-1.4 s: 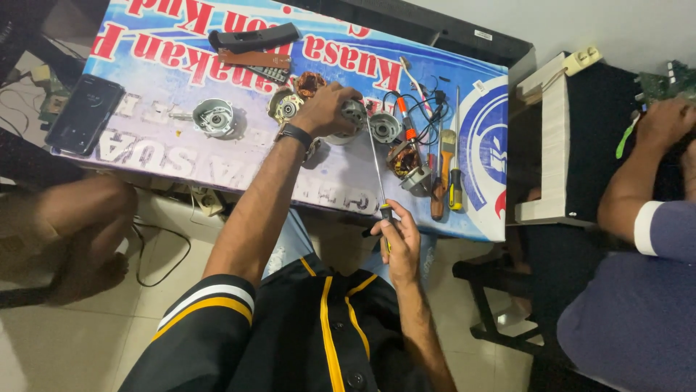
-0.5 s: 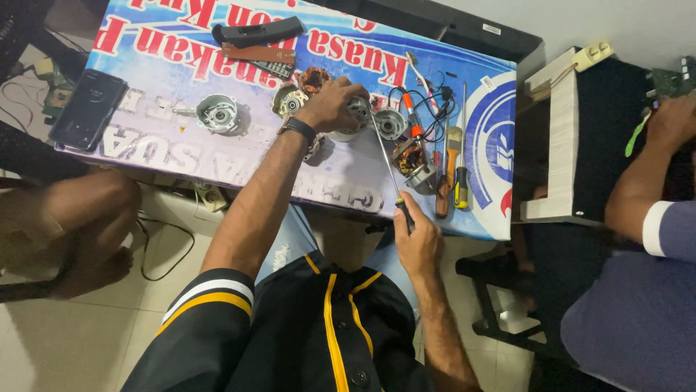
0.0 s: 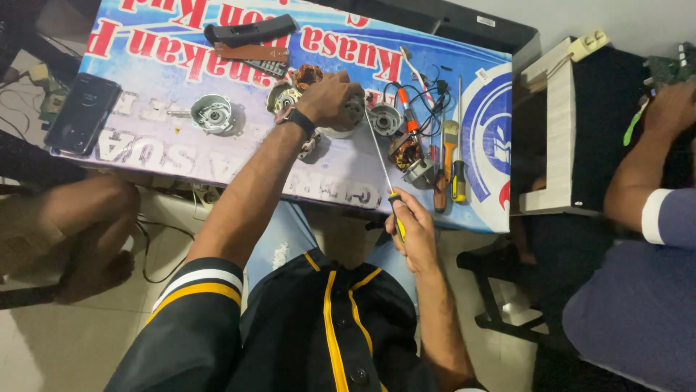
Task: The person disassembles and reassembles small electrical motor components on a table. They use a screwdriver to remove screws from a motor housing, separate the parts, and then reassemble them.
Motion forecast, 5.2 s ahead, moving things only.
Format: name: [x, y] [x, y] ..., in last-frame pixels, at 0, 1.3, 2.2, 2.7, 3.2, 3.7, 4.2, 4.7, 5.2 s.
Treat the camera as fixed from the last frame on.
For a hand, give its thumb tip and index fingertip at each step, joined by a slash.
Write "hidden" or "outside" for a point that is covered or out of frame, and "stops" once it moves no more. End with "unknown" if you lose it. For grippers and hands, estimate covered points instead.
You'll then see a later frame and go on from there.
long screwdriver with black and yellow handle: [387, 177] [397, 173] [393, 168] [402, 165] [407, 164] [411, 164] [406, 167] stops
right hand: [398, 203]/[392, 188] [403, 202]/[405, 179] [411, 199]/[424, 185] [420, 197]/[441, 176] [437, 192]/[448, 178] [441, 195]/[462, 177] [433, 196]/[447, 174] [418, 200]/[450, 173] [428, 196]/[438, 179]

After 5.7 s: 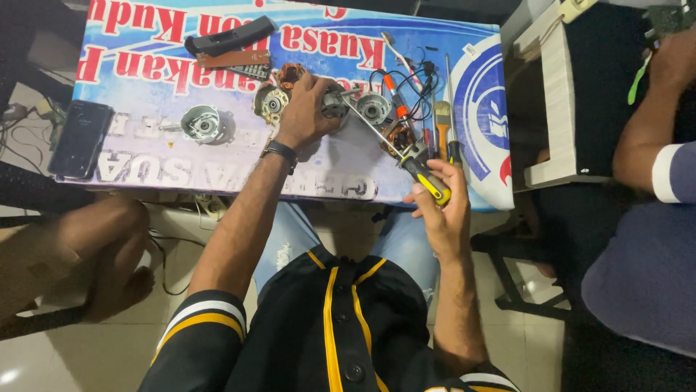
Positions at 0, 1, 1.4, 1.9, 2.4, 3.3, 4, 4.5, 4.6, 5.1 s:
right hand: [416, 185]/[431, 164] [426, 183]/[436, 161] [429, 186]/[445, 159] [422, 193]/[440, 156] [426, 186]/[436, 164] [423, 189]/[439, 163] [427, 183]/[446, 164] [437, 181]/[446, 163] [438, 178]/[446, 161] [420, 197]/[427, 183]

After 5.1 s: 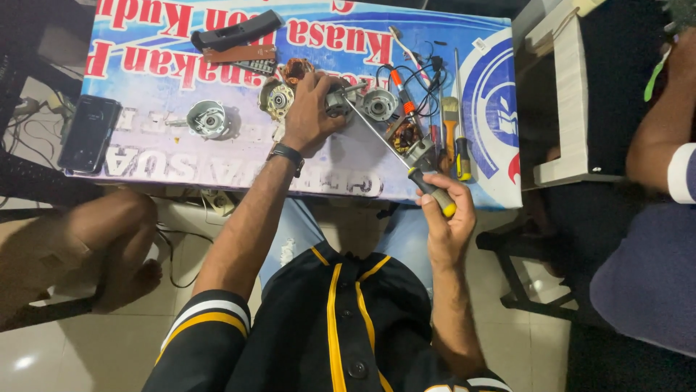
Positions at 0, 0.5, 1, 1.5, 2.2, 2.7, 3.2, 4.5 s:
right hand: [425, 196]/[433, 182] [426, 195]/[434, 183] [430, 195]/[437, 181] [431, 194]/[439, 181] [430, 194]/[433, 182] [429, 193]/[432, 182] [438, 193]/[439, 183] [444, 198]/[446, 187]

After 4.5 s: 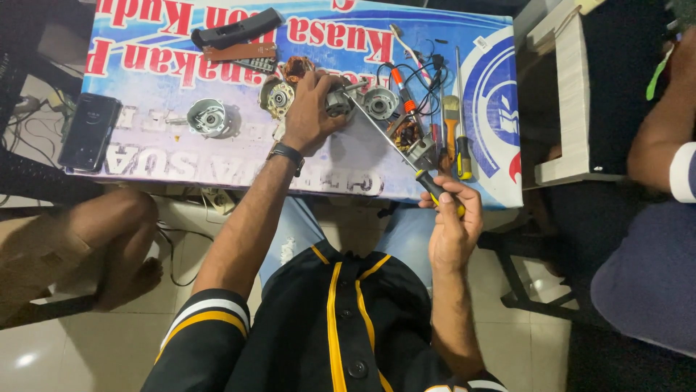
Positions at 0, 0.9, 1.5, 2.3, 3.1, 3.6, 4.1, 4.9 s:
long screwdriver with black and yellow handle: [406, 159] [416, 162] [399, 168] [404, 174] [423, 167] [371, 180] [390, 184] [416, 175]
left hand: [354, 117]/[342, 86] [345, 110]/[334, 87] [334, 86]/[334, 87] [332, 78]/[333, 79] [300, 79]/[301, 79] [274, 127]/[299, 130] [226, 115]/[238, 118] [333, 138]/[300, 103]
right hand: [444, 197]/[445, 186] [451, 195]/[453, 186] [427, 193]/[427, 186] [436, 198]/[436, 192] [469, 207]/[469, 197] [422, 206]/[421, 199] [440, 207]/[438, 200] [435, 216]/[439, 199]

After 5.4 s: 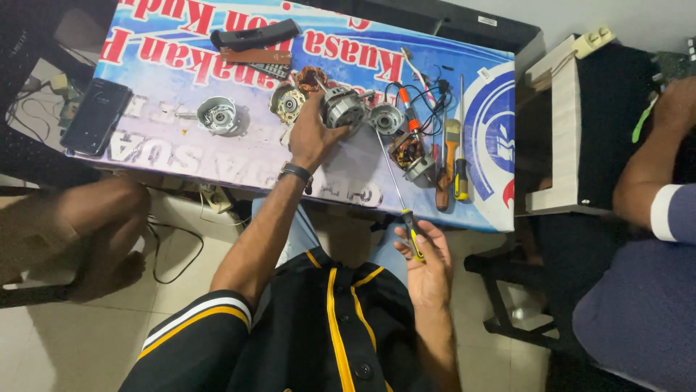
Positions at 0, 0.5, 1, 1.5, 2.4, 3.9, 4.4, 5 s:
long screwdriver with black and yellow handle: [399, 196] [404, 195] [406, 189] [390, 177] [384, 173] [393, 163] [396, 156] [394, 155]
left hand: [351, 128]/[327, 94] [357, 114]/[331, 69] [359, 126]/[356, 84] [359, 125]/[357, 87] [359, 122]/[358, 87] [362, 117]/[362, 89] stops
right hand: [419, 238]/[422, 223] [425, 238]/[424, 227] [429, 240]/[420, 216] [413, 218]/[401, 199] [408, 213]/[394, 195] [407, 194]/[407, 178] [412, 192]/[422, 172] [434, 197]/[430, 174]

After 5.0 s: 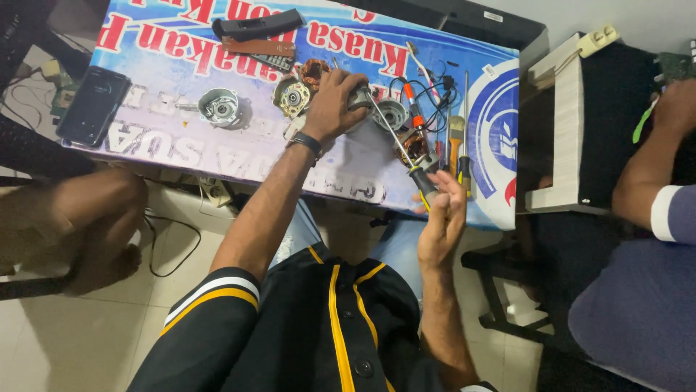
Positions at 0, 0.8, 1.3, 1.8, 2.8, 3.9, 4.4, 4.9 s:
right hand: [445, 197]/[439, 174] [436, 196]/[458, 173] [428, 197]/[439, 175] [436, 196]/[442, 177] [430, 197]/[448, 176] [446, 193]/[459, 171] [433, 195]/[458, 172] [432, 193]/[452, 174]

